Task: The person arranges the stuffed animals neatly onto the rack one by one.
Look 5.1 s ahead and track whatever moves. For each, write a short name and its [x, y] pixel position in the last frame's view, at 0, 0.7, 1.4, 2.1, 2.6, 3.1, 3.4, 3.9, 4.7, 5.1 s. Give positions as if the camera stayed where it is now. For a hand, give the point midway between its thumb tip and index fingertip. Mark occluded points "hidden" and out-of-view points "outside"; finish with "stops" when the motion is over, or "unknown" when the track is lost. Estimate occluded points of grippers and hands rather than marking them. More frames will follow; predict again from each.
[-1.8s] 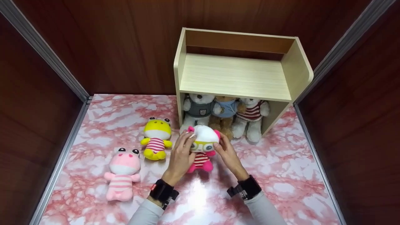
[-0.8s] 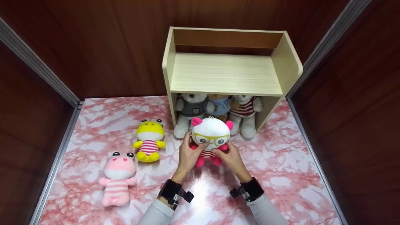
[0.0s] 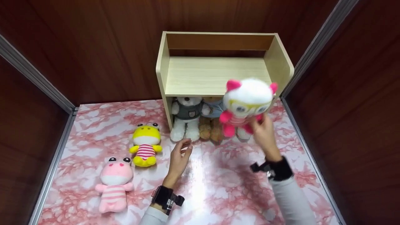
white and pink plush panda with yellow glasses: [247, 108] [260, 66] [258, 52] stops
yellow plush frog in striped shirt: [146, 144] [146, 144] [146, 144] [146, 144] [146, 144] [146, 144] [149, 145] [150, 144] [147, 140] [155, 140]
left hand: [194, 141] [191, 148] [189, 149] [191, 150] [189, 148] [169, 138] [154, 130] [149, 132] [145, 130] [152, 130]
right hand: [251, 109] [265, 73] [264, 55] [263, 53] [272, 61] [271, 84] [267, 101] [261, 115] [257, 116] [249, 119]

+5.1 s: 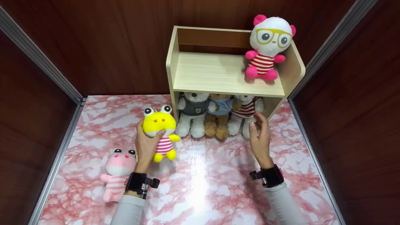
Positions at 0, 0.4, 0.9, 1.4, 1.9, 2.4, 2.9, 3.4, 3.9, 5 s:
yellow plush frog in striped shirt: [161, 133] [178, 134] [193, 135] [203, 135] [209, 132] [210, 124] [215, 121] [230, 91] [230, 54] [233, 45]
left hand: [158, 123] [175, 125] [191, 125] [201, 125] [203, 122] [204, 116] [201, 116] [185, 121] [181, 126] [183, 127]
right hand: [256, 116] [241, 118] [228, 119] [221, 121] [226, 118] [221, 126] [222, 126] [239, 94] [239, 60] [244, 48]

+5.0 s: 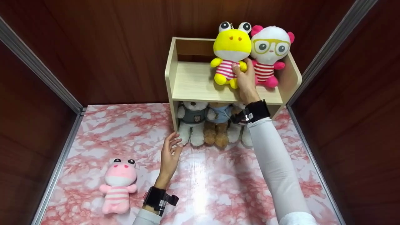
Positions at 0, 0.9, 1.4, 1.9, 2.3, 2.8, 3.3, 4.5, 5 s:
pink plush frog in striped shirt: [119, 185] [119, 185] [119, 185] [119, 185] [119, 185] [119, 185] [124, 182] [177, 147] [189, 141]
left hand: [182, 136] [179, 138] [174, 139] [158, 142] [140, 147] [126, 156] [128, 157] [182, 131] [193, 126]
right hand: [241, 58] [245, 68] [251, 81] [254, 99] [255, 110] [251, 125] [245, 132] [205, 147] [199, 147]

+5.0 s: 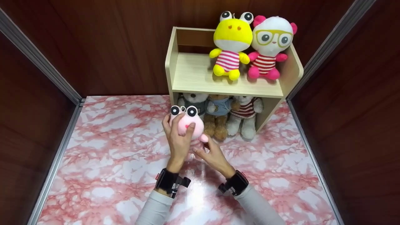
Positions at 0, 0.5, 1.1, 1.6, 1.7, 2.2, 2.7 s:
pink plush frog in striped shirt: [190, 130] [202, 125] [212, 119] [208, 107] [208, 100] [202, 63] hidden
left hand: [193, 117] [190, 117] [205, 131] [199, 118] [198, 111] [195, 80] unknown
right hand: [199, 139] [209, 133] [216, 127] [219, 126] [221, 126] [224, 128] unknown

